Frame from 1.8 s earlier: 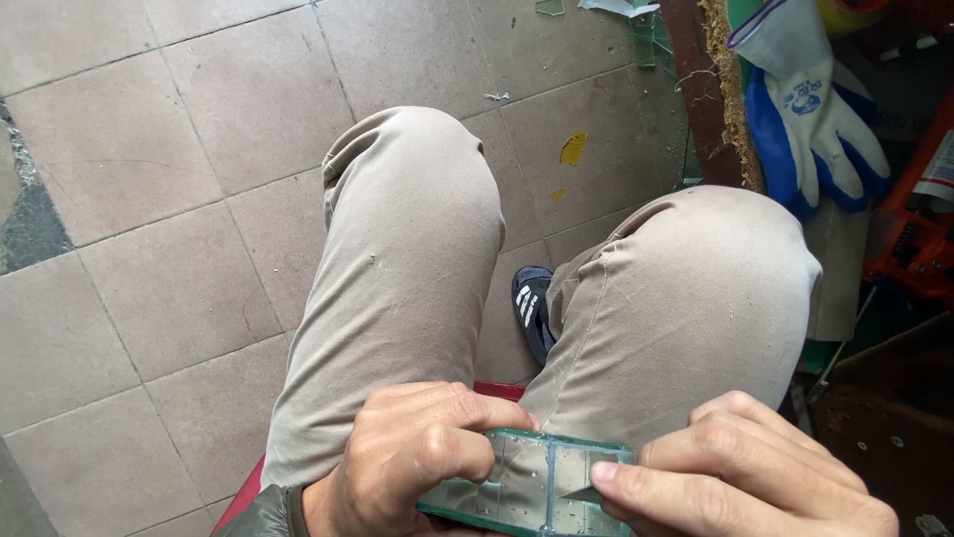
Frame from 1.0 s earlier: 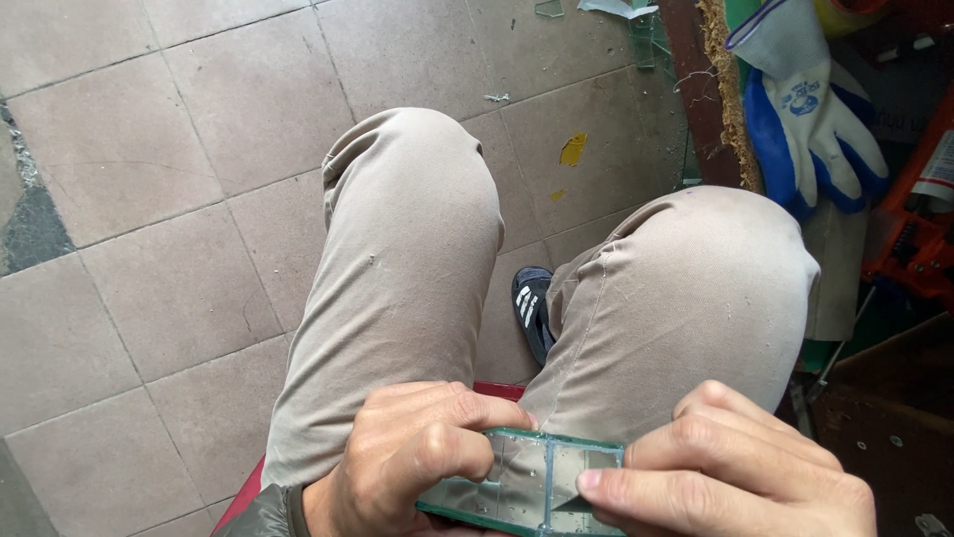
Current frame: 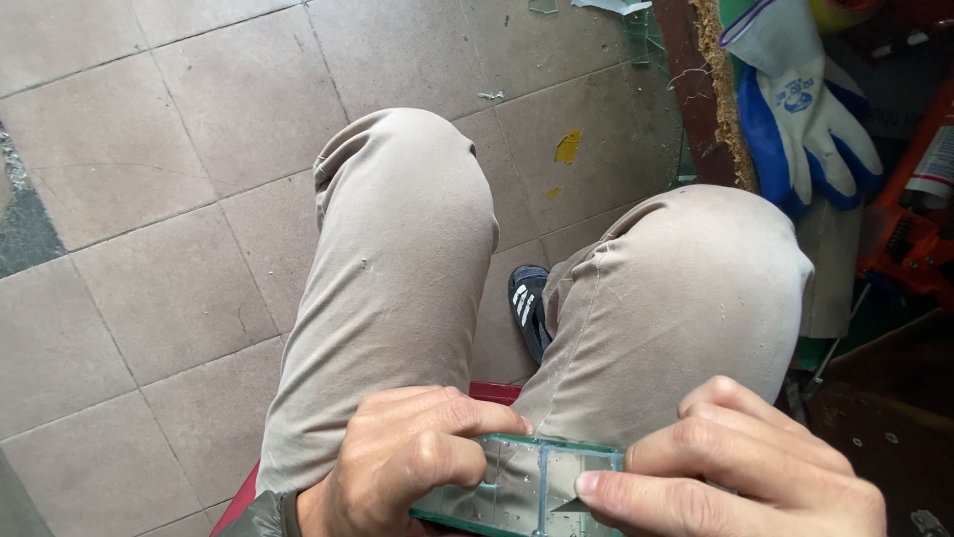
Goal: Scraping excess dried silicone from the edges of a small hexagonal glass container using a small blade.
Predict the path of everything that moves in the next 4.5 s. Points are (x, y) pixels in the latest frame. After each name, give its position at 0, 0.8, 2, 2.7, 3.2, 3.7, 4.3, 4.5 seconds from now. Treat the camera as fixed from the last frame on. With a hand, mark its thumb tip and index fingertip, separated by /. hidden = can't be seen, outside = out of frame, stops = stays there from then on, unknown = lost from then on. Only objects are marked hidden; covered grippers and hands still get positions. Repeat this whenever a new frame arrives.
small metal blade: (572, 506) (567, 510) hidden hidden hidden (643, 462) (590, 481) (585, 482)
left hand: (480, 526)/(472, 478) outside/(471, 475) outside/(474, 475) outside/(476, 471) (474, 490)/(473, 472) (482, 498)/(473, 469) outside/(473, 465) outside/(474, 465)
right hand: (602, 513)/(562, 483) (594, 502)/(553, 482) (644, 516)/(576, 453) (673, 534)/(635, 498) (596, 508)/outside (643, 488)/(627, 455) (599, 461)/(603, 463) (586, 468)/(579, 461)

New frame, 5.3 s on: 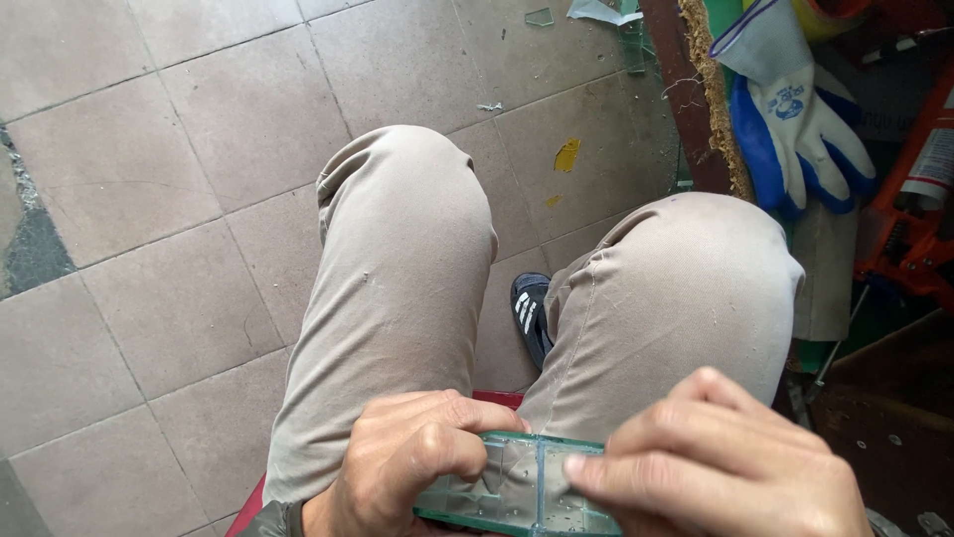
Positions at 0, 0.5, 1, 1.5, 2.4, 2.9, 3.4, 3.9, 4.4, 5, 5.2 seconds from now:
hexagonal glass container: (519, 485) (517, 488) (520, 487) (519, 488) (515, 491) (510, 488) (505, 492) stops
small metal blade: (571, 491) hidden hidden hidden hidden (617, 443) (579, 464) (540, 486) hidden hidden hidden
left hand: (497, 534)/(473, 473) outside/(474, 473) outside/(475, 472) outside/(475, 472) (515, 476)/(515, 462) (441, 508)/(482, 490) (455, 516)/(487, 493) (450, 519)/(481, 499) (445, 516)/(480, 498) (451, 511)/(480, 499) (452, 511)/(481, 499)
right hand: (590, 480)/(571, 470) (597, 511)/(561, 483) (596, 485)/(575, 468) (590, 487)/(567, 474) (523, 458)/(531, 457) (632, 423)/(628, 431) (593, 517)/(578, 496) (568, 486)/(551, 485) (553, 499)/(546, 500) (559, 495)/(545, 498) (563, 491)/(549, 500)

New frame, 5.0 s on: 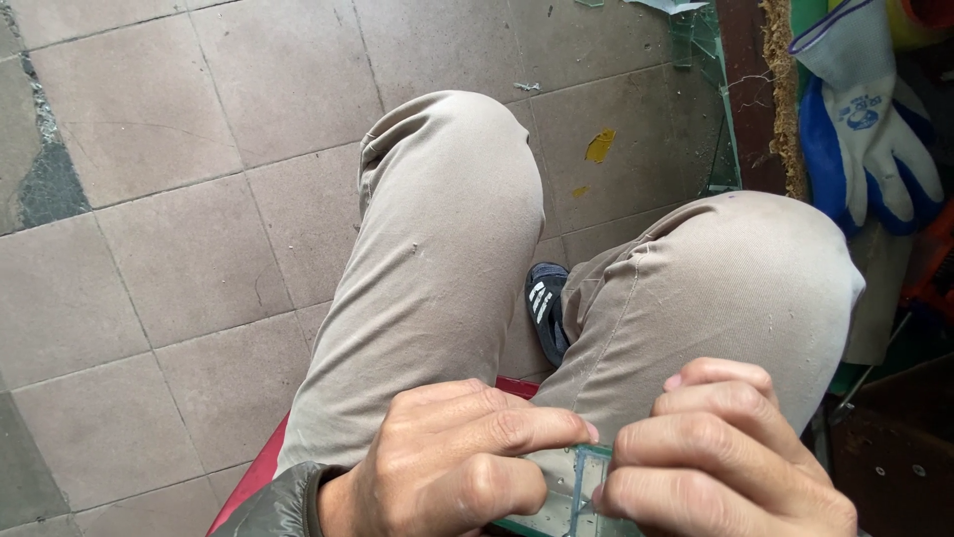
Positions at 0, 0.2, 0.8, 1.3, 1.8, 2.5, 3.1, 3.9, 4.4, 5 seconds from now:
hexagonal glass container: (563, 491) (563, 491) (564, 490) (564, 492) (566, 496) (576, 486) (557, 484) (563, 487) (581, 486) (592, 457)
small metal blade: hidden hidden hidden hidden hidden hidden hidden hidden (690, 489) (649, 517)
left hand: (519, 504)/(534, 492) (521, 505)/(536, 492) (518, 503)/(531, 494) (519, 507)/(532, 493) (519, 530)/(534, 494) outside/(551, 487) (515, 520)/(538, 465) (525, 510)/(534, 476) (522, 517)/(565, 471) (572, 507)/(589, 474)
right hand: (630, 501)/(599, 498) (634, 496)/(601, 501) (635, 506)/(595, 524) (637, 508)/(597, 508) (649, 515)/(598, 520) (665, 437)/(665, 468) (630, 433)/(619, 466) (638, 435)/(635, 453) (715, 514)/(684, 460) outside/(611, 453)

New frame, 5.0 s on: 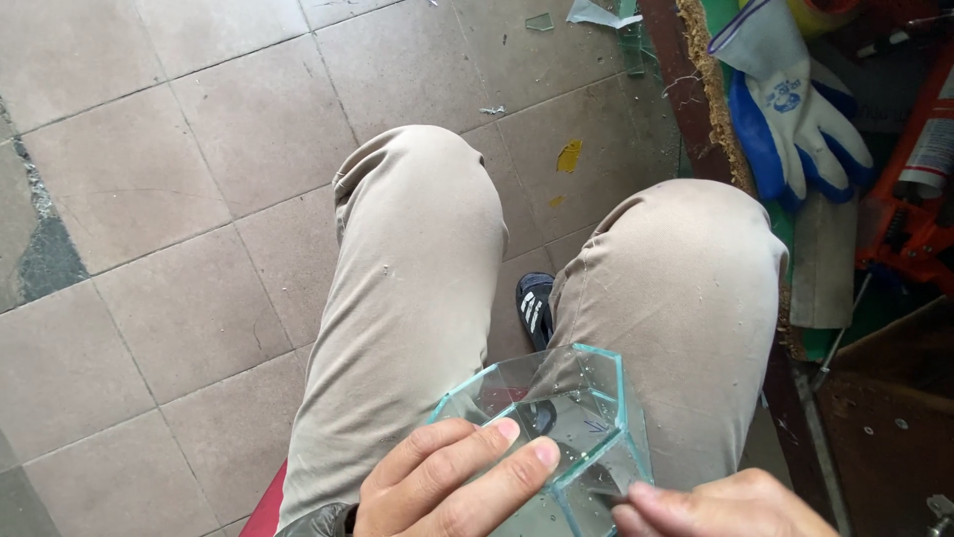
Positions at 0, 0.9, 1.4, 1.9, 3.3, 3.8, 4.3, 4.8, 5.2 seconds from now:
small metal blade: (613, 498) (594, 506) (597, 492) (599, 480) (580, 499) (582, 511) (630, 495) (728, 500) (750, 487)
left hand: (522, 491)/(540, 461) (536, 465)/(541, 468) (533, 470)/(538, 469) (531, 472)/(536, 467) (534, 474)/(535, 468) (535, 478)/(536, 472) (538, 511)/(543, 492) (574, 494)/(609, 479) (612, 520)/(607, 498)
right hand: outside/(575, 444) (581, 484)/(608, 520) unknown

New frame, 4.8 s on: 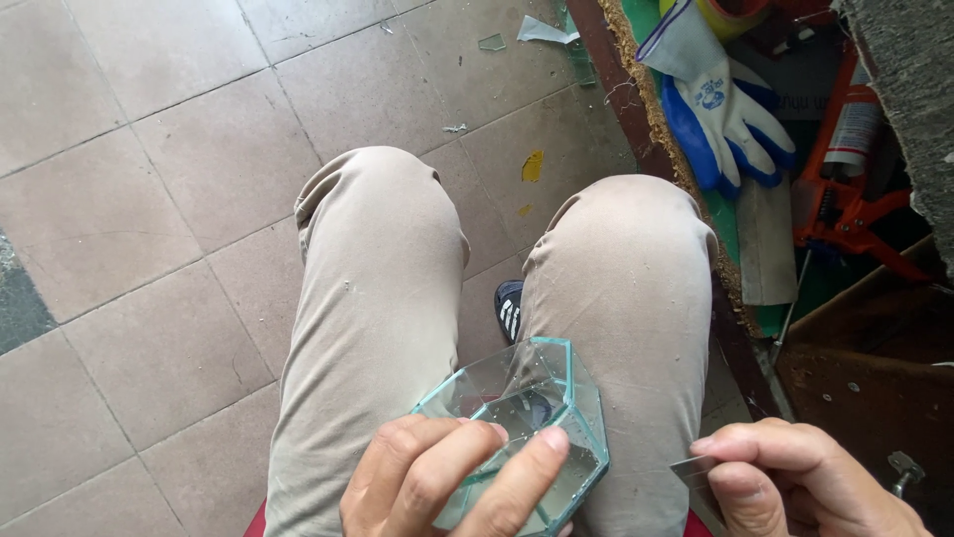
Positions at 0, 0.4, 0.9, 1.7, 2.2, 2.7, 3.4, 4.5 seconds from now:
small metal blade: (692, 470) (705, 452) (604, 483) (559, 476) (552, 488) (555, 486) (561, 470) (669, 406)
left hand: (537, 470)/(570, 454) (576, 492)/(567, 470) (476, 483)/(478, 487) (511, 496)/(515, 516) (514, 500)/(516, 522) (513, 510)/(512, 523) (498, 510)/(499, 528) (537, 482)/(511, 442)
right hand: (717, 446)/(703, 446) (736, 427)/(701, 454) (638, 454)/(620, 462) (568, 483)/(576, 468) (569, 484)/(575, 477) (572, 481)/(569, 480) (564, 481)/(555, 480) (683, 378)/(691, 383)

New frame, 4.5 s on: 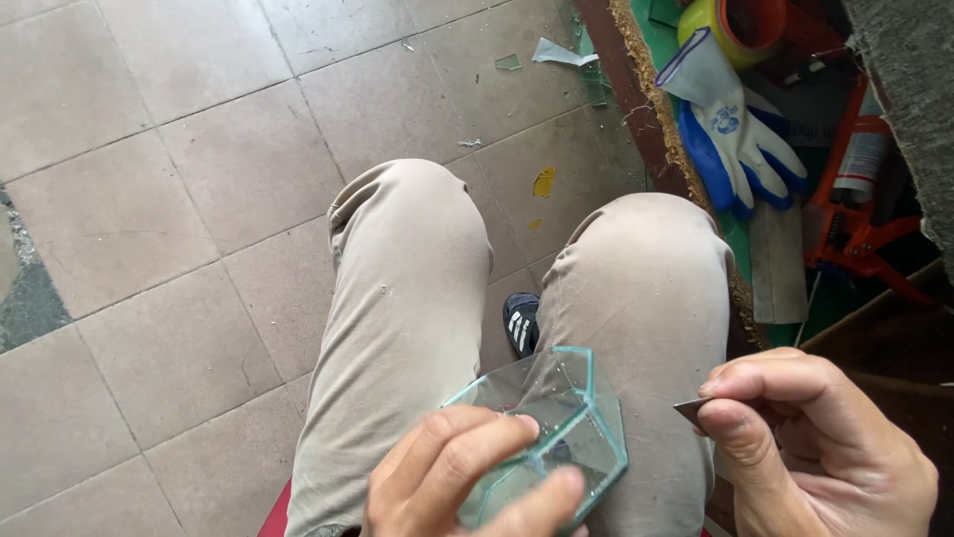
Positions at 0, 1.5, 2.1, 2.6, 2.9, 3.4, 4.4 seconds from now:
hexagonal glass container: (532, 440) (536, 474) stops
left hand: (569, 478)/(544, 438) (499, 506)/(499, 512) (501, 503)/(484, 515) (501, 490)/(492, 501) (499, 488)/(495, 499) (500, 488)/(506, 488) (501, 490)/(483, 507)
right hand: (707, 383)/(715, 389) (601, 488)/(572, 474) (595, 483)/(570, 471) (597, 487)/(570, 467) (596, 495)/(567, 469) (592, 485)/(566, 473) (586, 465)/(566, 470)

